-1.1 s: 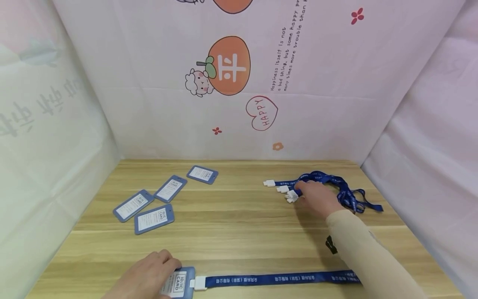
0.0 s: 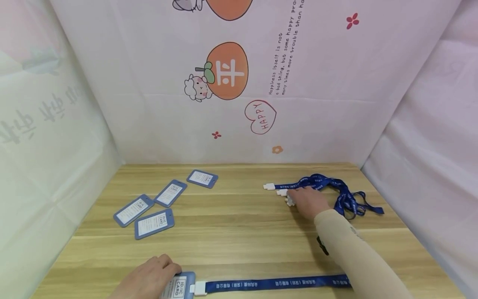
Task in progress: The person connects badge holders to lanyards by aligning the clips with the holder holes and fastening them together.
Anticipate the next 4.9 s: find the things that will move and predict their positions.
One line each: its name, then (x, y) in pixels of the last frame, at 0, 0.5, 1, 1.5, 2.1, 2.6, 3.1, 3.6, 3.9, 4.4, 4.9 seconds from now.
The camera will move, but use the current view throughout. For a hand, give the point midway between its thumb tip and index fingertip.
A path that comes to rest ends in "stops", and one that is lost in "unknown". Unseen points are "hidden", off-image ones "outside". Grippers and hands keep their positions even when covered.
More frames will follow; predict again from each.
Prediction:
blue lanyard with white clip: (341, 191) (340, 190) (342, 191) (340, 190) (310, 181) (329, 183) (342, 194) (340, 194) (327, 189) (306, 204) (297, 219)
right hand: (297, 198) (299, 201) (301, 200) (302, 193) (311, 182) (320, 172) (330, 162) (330, 159) (323, 164) (304, 178) (286, 191)

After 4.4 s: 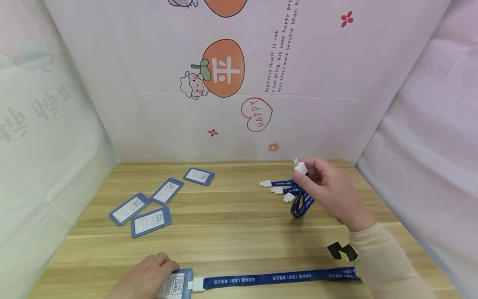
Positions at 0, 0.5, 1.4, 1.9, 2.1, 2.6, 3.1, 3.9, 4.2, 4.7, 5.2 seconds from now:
blue lanyard with white clip: (302, 199) (294, 214) (286, 217) (289, 216) (297, 210) (301, 211) stops
left hand: (185, 292) (185, 292) (185, 292) (182, 283) (178, 266) (167, 226) (165, 219) stops
right hand: (300, 174) (283, 187) (260, 210) (258, 212) (259, 213) (260, 214) (260, 217) (259, 219) stops

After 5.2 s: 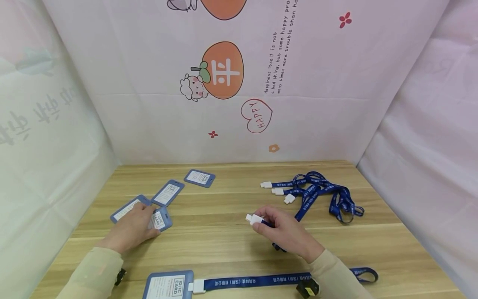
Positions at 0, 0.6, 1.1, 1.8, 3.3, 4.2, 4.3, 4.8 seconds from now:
blue lanyard with white clip: (300, 214) (299, 216) (298, 217) (299, 216) (299, 219) (298, 222) stops
blue ID badge holder: (152, 220) (152, 221) (151, 222) (156, 222) (192, 228) (213, 233) (215, 233) (218, 234)
left hand: (162, 221) (162, 221) (161, 220) (166, 222) (203, 224) (225, 231) (226, 232) (230, 233)
right hand: (257, 223) (256, 224) (256, 224) (256, 224) (255, 225) (253, 229) (252, 229) (250, 233)

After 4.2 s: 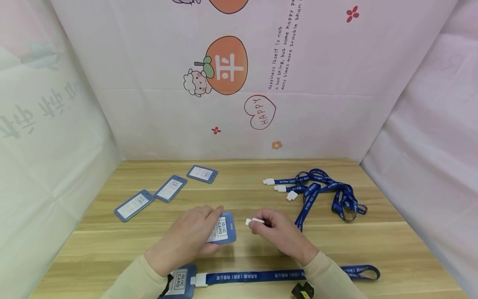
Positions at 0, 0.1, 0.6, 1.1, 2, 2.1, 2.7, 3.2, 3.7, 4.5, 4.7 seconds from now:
blue ID badge holder: (216, 229) (217, 229) (220, 230) (223, 231) (224, 231) (224, 231) (225, 231) (226, 232) (227, 232) stops
left hand: (228, 227) (228, 228) (232, 229) (236, 230) (237, 231) (237, 231) (238, 232) (239, 232) (241, 233) stops
right hand: (255, 225) (255, 226) (253, 229) (252, 230) (251, 232) (251, 232) (250, 232) (252, 233) (252, 235) (253, 239) (253, 240)

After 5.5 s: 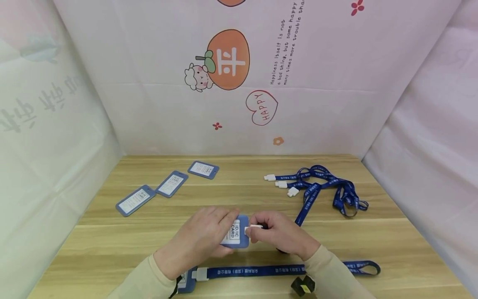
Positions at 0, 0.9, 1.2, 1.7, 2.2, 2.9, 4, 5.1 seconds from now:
blue lanyard with white clip: (300, 219) (299, 220) (299, 219) (300, 218) (305, 212) (290, 215) (289, 210) (294, 216)
blue ID badge holder: (229, 232) (229, 231) (228, 231) (226, 230) (219, 227) (212, 224) (198, 221) (187, 224)
left hand: (242, 231) (242, 232) (241, 231) (239, 230) (233, 226) (225, 223) (212, 220) (201, 223)
right hand: (254, 234) (254, 233) (253, 234) (251, 230) (259, 224) (276, 214) (299, 205) (322, 210)

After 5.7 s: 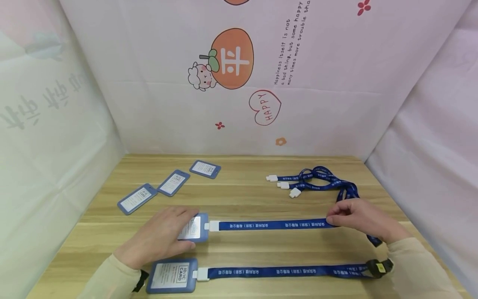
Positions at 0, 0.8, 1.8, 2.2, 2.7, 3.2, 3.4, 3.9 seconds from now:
blue lanyard with white clip: (297, 223) (296, 229) (293, 237) stops
blue ID badge holder: (187, 228) (186, 230) (182, 239) stops
left hand: (202, 227) (201, 230) (197, 240) stops
right hand: (332, 219) (336, 226) (331, 233) (329, 234) stops

